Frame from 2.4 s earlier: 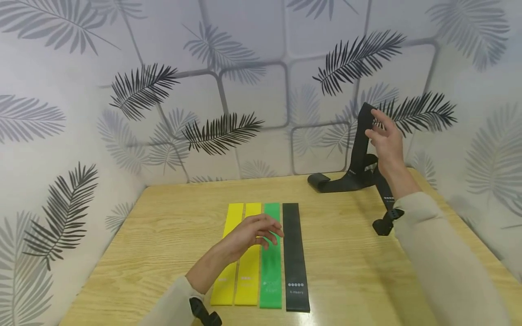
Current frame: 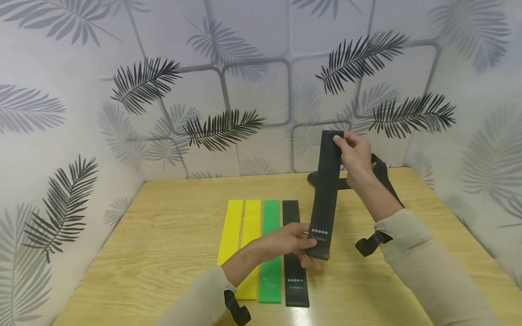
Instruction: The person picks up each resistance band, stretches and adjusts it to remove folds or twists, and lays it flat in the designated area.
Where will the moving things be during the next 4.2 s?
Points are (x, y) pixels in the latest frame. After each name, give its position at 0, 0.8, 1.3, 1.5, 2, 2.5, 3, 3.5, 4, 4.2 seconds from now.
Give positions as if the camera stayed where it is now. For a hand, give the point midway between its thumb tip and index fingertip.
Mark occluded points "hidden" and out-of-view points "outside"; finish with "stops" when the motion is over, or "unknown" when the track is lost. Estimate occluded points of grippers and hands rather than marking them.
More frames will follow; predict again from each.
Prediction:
black resistance band: (326, 193) (326, 221) (324, 238) (320, 243) (316, 244) (318, 243) (317, 243) (317, 243) (316, 242) (316, 251)
left hand: (317, 236) (323, 266) (318, 278) (318, 283) (315, 288) stops
right hand: (330, 140) (325, 170) (316, 189) (313, 194) (310, 198) (310, 199) (310, 199) (311, 199) (312, 199) (312, 193)

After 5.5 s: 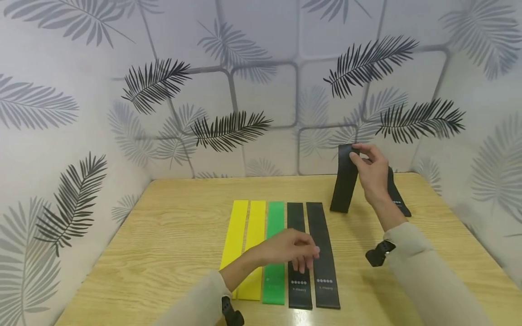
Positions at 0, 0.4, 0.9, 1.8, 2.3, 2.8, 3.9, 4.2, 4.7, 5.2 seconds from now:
black resistance band: (347, 169) (341, 170) (332, 182) (327, 193) (329, 206) (328, 219) (301, 192) (310, 189) (333, 203) (343, 227)
left hand: (314, 249) (307, 220) (304, 202) (315, 227) (299, 196) (291, 194) (254, 189) (263, 201) (298, 243) (325, 273)
right hand: (345, 150) (332, 148) (320, 155) (317, 152) (299, 179) (297, 209) (339, 190) (348, 166) (350, 162) (341, 175)

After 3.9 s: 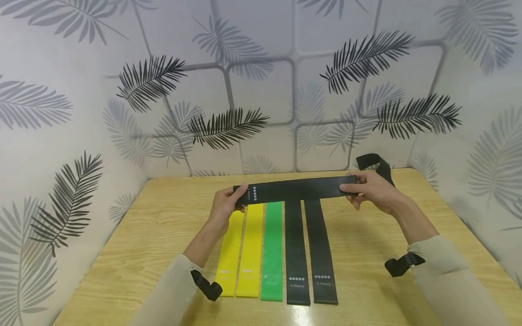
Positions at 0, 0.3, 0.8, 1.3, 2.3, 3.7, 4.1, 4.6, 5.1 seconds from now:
black resistance band: (298, 189) (307, 186) (330, 200) (339, 223) (343, 244) stops
black resistance band: (383, 168) (383, 168) (383, 168) (383, 168) (383, 168) (383, 168) (382, 175) (369, 171) (357, 177)
left hand: (251, 187) (261, 198) (295, 240) (322, 269) (339, 287) (337, 259) (326, 237) (329, 216) (341, 191)
right hand: (337, 187) (345, 163) (347, 158) (338, 172) (333, 196) (386, 191) (384, 197) (363, 178) (347, 185)

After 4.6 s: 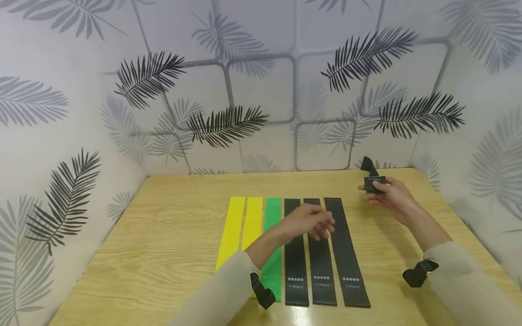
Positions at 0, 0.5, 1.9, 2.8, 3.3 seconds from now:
black resistance band: (373, 174) (355, 184) (365, 206) (378, 235) (371, 244)
left hand: (329, 216) (341, 191) (359, 235) (377, 286) (382, 297)
right hand: (364, 178) (347, 185) (350, 181) (361, 178) (356, 188)

